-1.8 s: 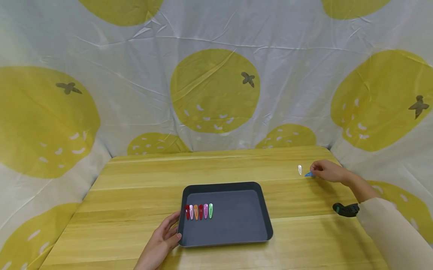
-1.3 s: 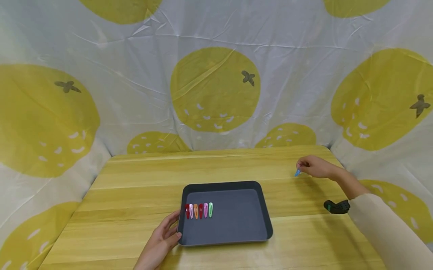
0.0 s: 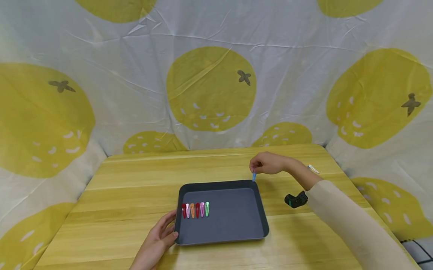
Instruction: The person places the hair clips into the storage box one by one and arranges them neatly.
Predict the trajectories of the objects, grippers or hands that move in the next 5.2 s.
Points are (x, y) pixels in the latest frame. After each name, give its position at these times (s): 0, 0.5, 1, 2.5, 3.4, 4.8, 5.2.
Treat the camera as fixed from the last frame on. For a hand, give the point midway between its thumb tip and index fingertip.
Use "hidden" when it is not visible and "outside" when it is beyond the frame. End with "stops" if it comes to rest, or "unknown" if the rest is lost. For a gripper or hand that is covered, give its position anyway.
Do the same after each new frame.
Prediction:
blue hair clip: (254, 176) (239, 185) (226, 193) (213, 211) stops
right hand: (250, 173) (234, 181) (221, 189) (206, 206) (212, 198) (269, 163) (286, 156)

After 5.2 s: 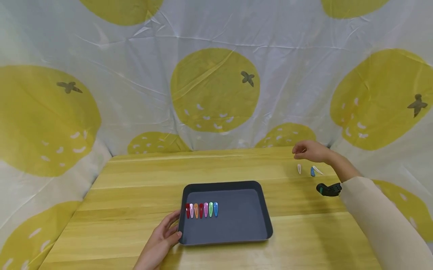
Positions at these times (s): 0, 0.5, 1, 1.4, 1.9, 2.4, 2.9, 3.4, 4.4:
white hair clip: (317, 170) (317, 170) (316, 168) (318, 171) (316, 165) (308, 162) (297, 162) (283, 163) (257, 177)
right hand: (289, 157) (311, 165) (311, 168) (312, 168) (311, 162) (302, 159) (292, 159) (277, 159) (249, 174)

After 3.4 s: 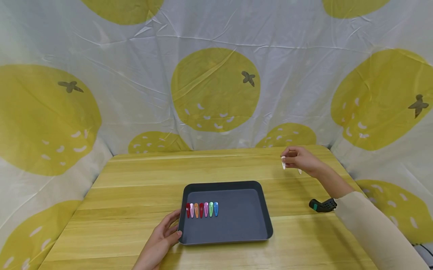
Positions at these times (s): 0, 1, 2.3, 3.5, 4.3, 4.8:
white hair clip: (283, 163) (257, 177) (221, 202) (221, 209) stops
right hand: (278, 159) (250, 174) (215, 199) (215, 205) (222, 198) (229, 190)

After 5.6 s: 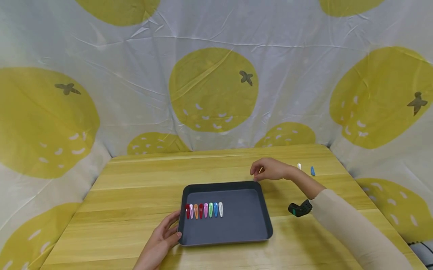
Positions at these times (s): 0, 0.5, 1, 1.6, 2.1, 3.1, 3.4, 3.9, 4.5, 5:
blue hair clip: (313, 171) (313, 171) (313, 171) (313, 171) (315, 171) (309, 168) (303, 168) (291, 170) (282, 171) (273, 171)
right hand: (249, 179) (258, 173) (276, 166) (303, 166) (309, 173) (304, 169) (298, 168) (287, 169) (278, 171) (269, 172)

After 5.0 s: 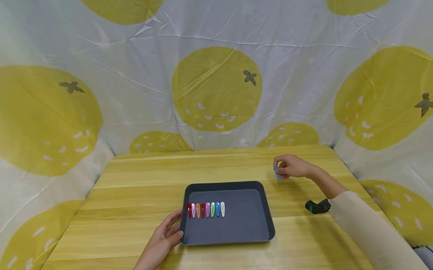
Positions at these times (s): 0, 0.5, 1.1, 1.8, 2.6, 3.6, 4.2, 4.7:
blue hair clip: (277, 173) (267, 176) (254, 183) (236, 196) (230, 207) stops
right hand: (272, 172) (262, 175) (248, 182) (231, 194) (224, 205) (223, 207) (224, 206) (229, 200)

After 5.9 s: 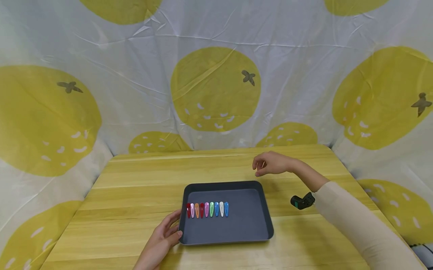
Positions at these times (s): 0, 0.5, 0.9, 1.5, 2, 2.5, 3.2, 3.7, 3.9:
right hand: (251, 174) (266, 162) (280, 158) (296, 158) (299, 164) (297, 166) (298, 166) (297, 164) (296, 163)

